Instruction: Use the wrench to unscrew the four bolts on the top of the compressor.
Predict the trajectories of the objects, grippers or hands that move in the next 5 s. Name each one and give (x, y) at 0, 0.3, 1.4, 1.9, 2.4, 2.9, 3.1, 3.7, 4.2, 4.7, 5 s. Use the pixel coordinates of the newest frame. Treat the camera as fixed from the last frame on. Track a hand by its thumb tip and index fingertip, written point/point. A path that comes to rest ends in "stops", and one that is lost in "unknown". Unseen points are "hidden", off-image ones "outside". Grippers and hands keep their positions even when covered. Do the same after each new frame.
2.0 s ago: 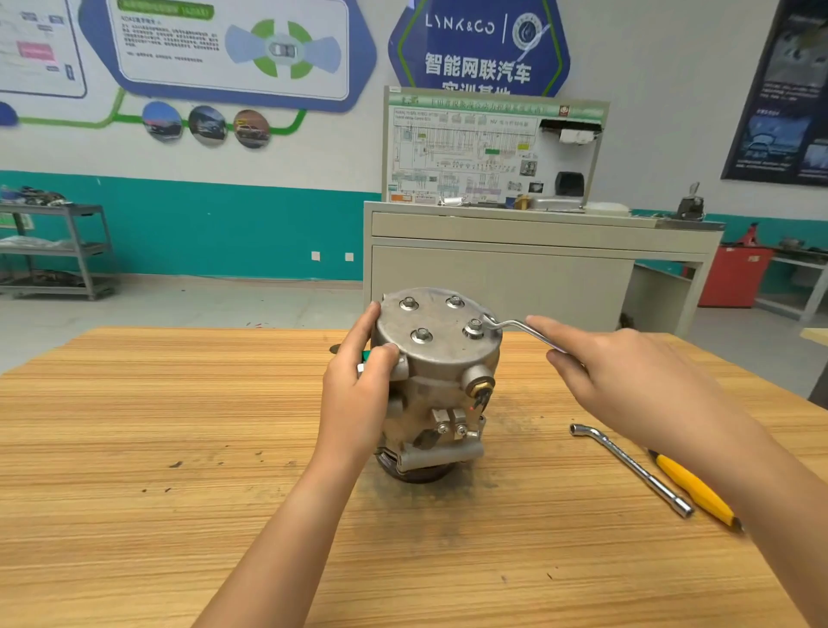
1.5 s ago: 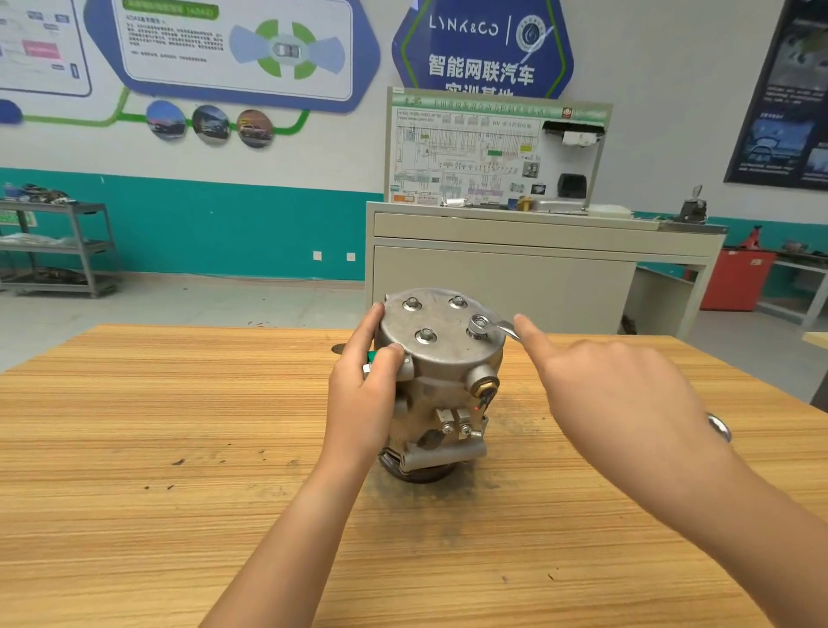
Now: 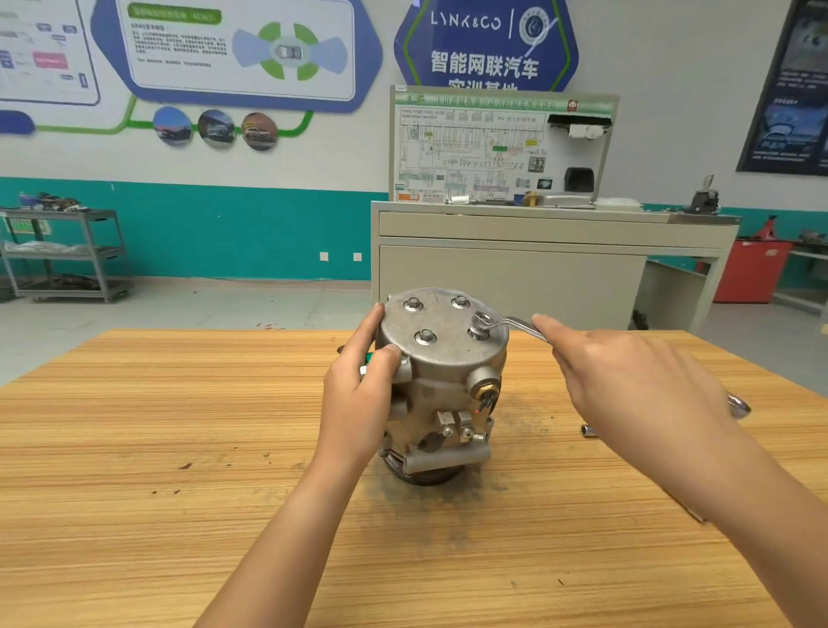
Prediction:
silver offset ring wrench: (598, 359) (587, 375) (596, 306) (598, 369) (593, 363) (595, 357) (598, 362) (606, 356) (605, 341) (589, 311) (480, 271)
short steel bolt: (479, 330) (482, 328) (479, 328) (479, 328) (479, 326) (488, 326) (485, 326) (498, 325) (496, 325) (487, 327) (488, 328)
left hand: (390, 342)/(385, 298) (390, 342)/(387, 296) (387, 346)/(384, 297) (394, 347)/(388, 297) (394, 345)/(383, 297) (395, 343)/(388, 296) (396, 343)/(388, 296) (411, 339)/(403, 292) (409, 339)/(400, 293) (397, 345)/(395, 294) (396, 343)/(400, 289)
right hand: (566, 347)/(525, 289) (570, 372)/(514, 296) (572, 296)/(567, 246) (564, 365)/(529, 296) (578, 359)/(510, 277) (566, 352)/(509, 270) (579, 359)/(515, 277) (589, 348)/(525, 272) (578, 338)/(517, 265) (557, 334)/(552, 288) (478, 277)/(455, 249)

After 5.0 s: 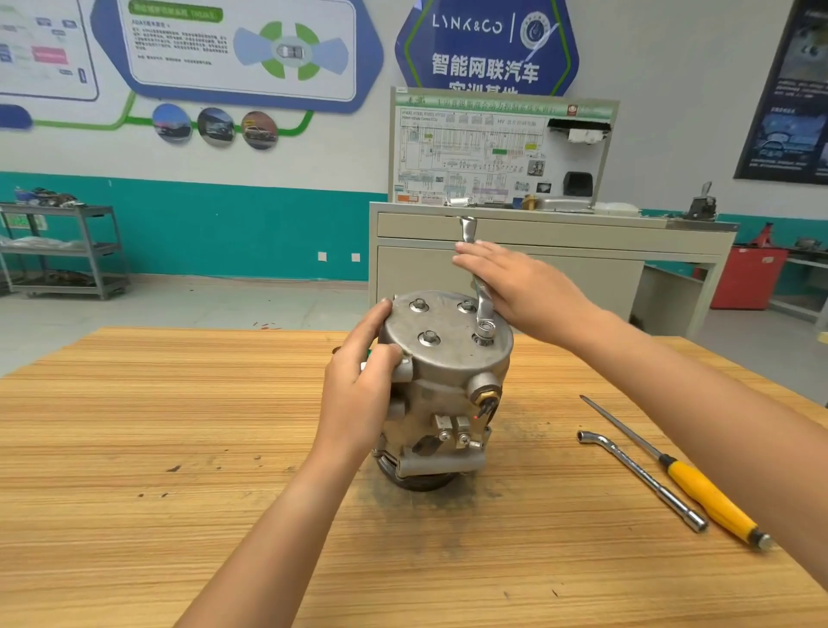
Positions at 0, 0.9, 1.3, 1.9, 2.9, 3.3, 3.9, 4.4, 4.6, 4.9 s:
silver offset ring wrench: (476, 274) (604, 373) (591, 376) (470, 272) (596, 365) (570, 304) (570, 266) (605, 371) (595, 377) (595, 376)
right hand: (474, 281)/(452, 252) (566, 355)/(533, 298) (575, 377)/(537, 298) (476, 266)/(468, 251) (575, 353)/(531, 282) (551, 310)/(551, 280) (551, 272)/(540, 236) (579, 356)/(526, 287) (582, 372)/(524, 291) (582, 372)/(536, 293)

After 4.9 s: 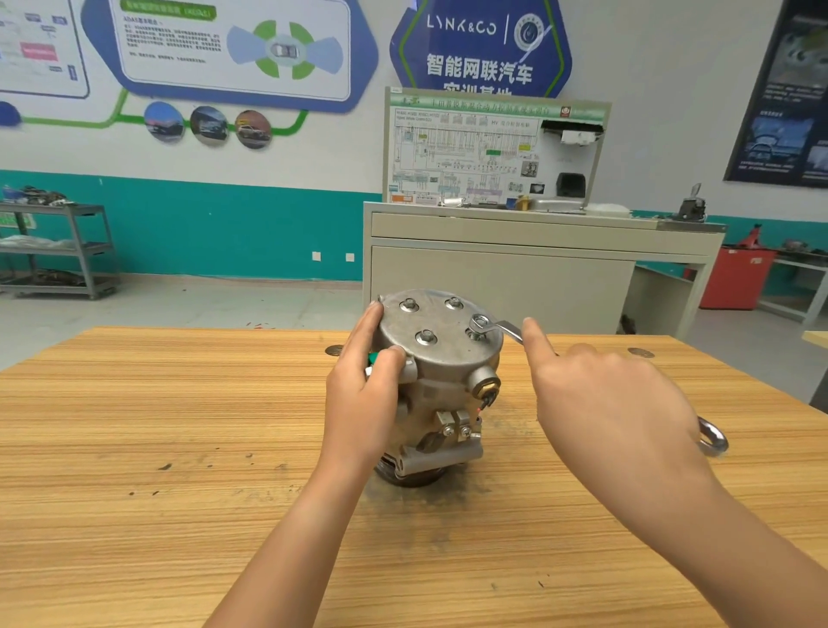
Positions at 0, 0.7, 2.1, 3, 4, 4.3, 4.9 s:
silver offset ring wrench: (580, 372) (503, 273) (590, 337) (460, 271) (528, 252) (579, 344) (581, 371)
right hand: (568, 367)/(523, 291) (497, 261)/(491, 236) (564, 336)/(565, 320) (451, 265)/(437, 241) (513, 249)/(511, 226) (573, 343)/(529, 277) (575, 373)/(523, 294)

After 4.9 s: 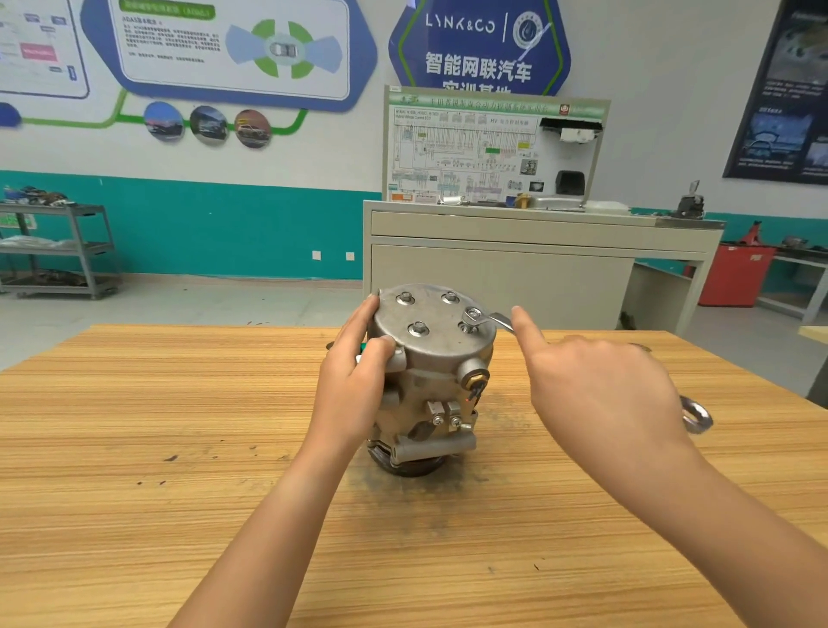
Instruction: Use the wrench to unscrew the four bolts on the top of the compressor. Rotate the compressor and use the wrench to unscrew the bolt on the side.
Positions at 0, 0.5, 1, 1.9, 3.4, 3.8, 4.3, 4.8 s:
silver offset ring wrench: (573, 360) (465, 270) (459, 263) (499, 341) (503, 375) (534, 348) (555, 332) (566, 338)
short steel bolt: (471, 320) (473, 323) (460, 326) (234, 337) (205, 448) stops
left hand: (379, 335)/(378, 287) (380, 333)/(389, 282) (364, 314)/(360, 276) (240, 341)/(248, 327) (357, 333)/(324, 297) (371, 352)/(338, 307) (398, 361)/(330, 319) (417, 362)/(347, 318)
right hand: (567, 362)/(517, 286) (458, 268)/(443, 239) (449, 261)/(435, 256) (463, 309)/(464, 334) (445, 355)/(453, 345) (500, 321)/(495, 308) (514, 304)/(503, 305) (527, 308)/(526, 313)

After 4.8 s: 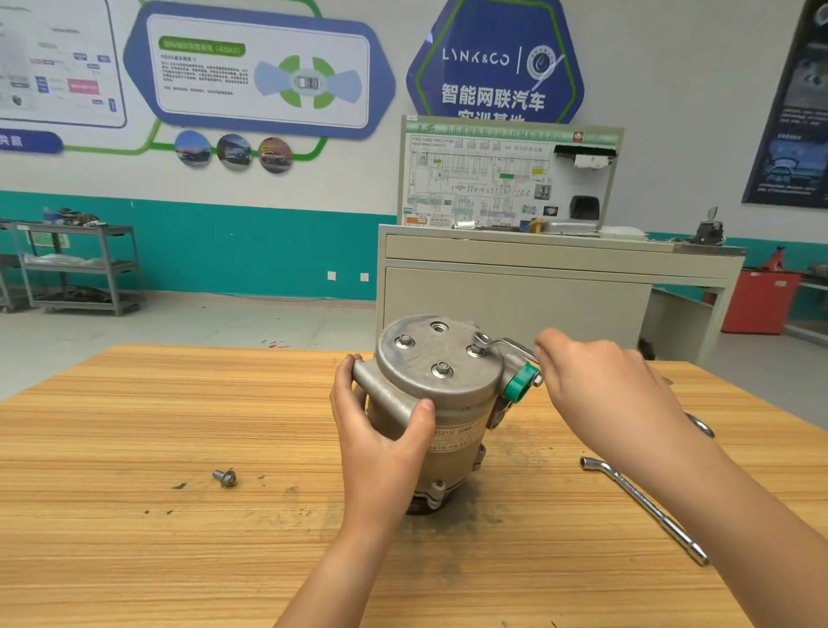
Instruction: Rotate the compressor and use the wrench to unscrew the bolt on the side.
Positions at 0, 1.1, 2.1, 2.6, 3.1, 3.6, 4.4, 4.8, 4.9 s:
silver offset ring wrench: (583, 377) (582, 367) (575, 391) (565, 409) (550, 406) (585, 409) (564, 407) (555, 333) (515, 313)
metal compressor: (435, 412) (432, 414) (420, 411) (421, 412) (414, 413) (432, 410) (418, 413) stops
short steel bolt: (476, 348) (477, 353) (462, 355) (462, 353) (451, 353) (485, 356) (458, 357) (465, 358) (474, 361)
left hand: (429, 397)/(360, 352) (407, 394)/(355, 340) (382, 396)/(351, 339) (390, 389)/(348, 333) (367, 380)/(337, 332) (401, 377)/(397, 335) (375, 381)/(373, 337) (375, 379)/(366, 329) (377, 380)/(373, 327)
right hand: (543, 344)/(542, 349) (534, 371)/(547, 351) (545, 374)/(521, 336) (568, 411)/(505, 326) (562, 408)/(500, 323) (575, 427)/(522, 346) (573, 417)/(491, 335) (556, 351)/(542, 322) (525, 321)/(513, 300)

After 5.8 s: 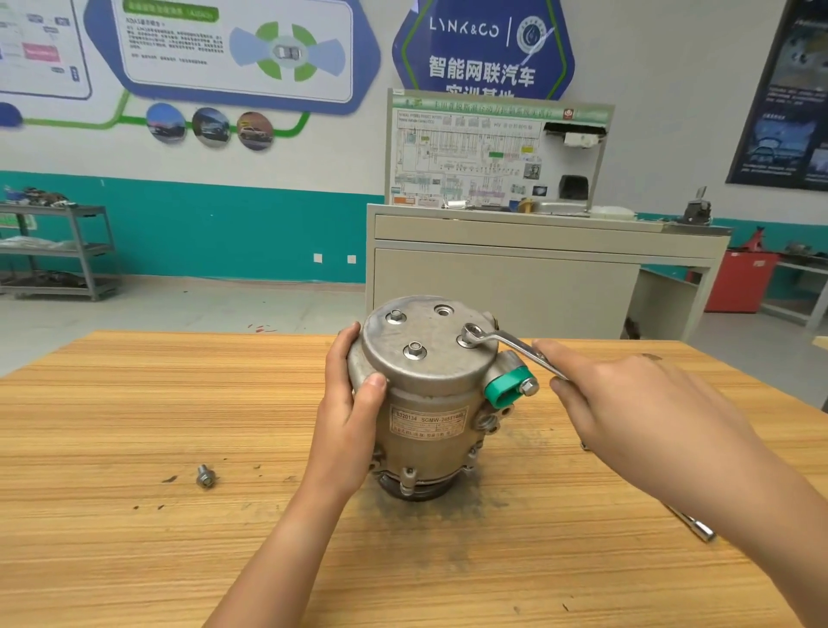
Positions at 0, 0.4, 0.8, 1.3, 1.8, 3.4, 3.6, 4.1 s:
silver offset ring wrench: (576, 382) (586, 375) (593, 345) (504, 251) (604, 393) (623, 227) (583, 343) (596, 399)
left hand: (378, 373)/(367, 321) (383, 374)/(370, 323) (383, 366)/(354, 304) (371, 364)/(355, 309) (383, 367)/(353, 311) (373, 354)/(351, 308) (365, 357)/(349, 306) (382, 363)/(362, 310)
right hand: (544, 365)/(520, 314) (580, 373)/(529, 302) (555, 344)/(563, 327) (507, 241)/(508, 241) (570, 378)/(536, 334) (584, 241)/(564, 245) (566, 351)/(532, 310) (597, 427)/(569, 324)

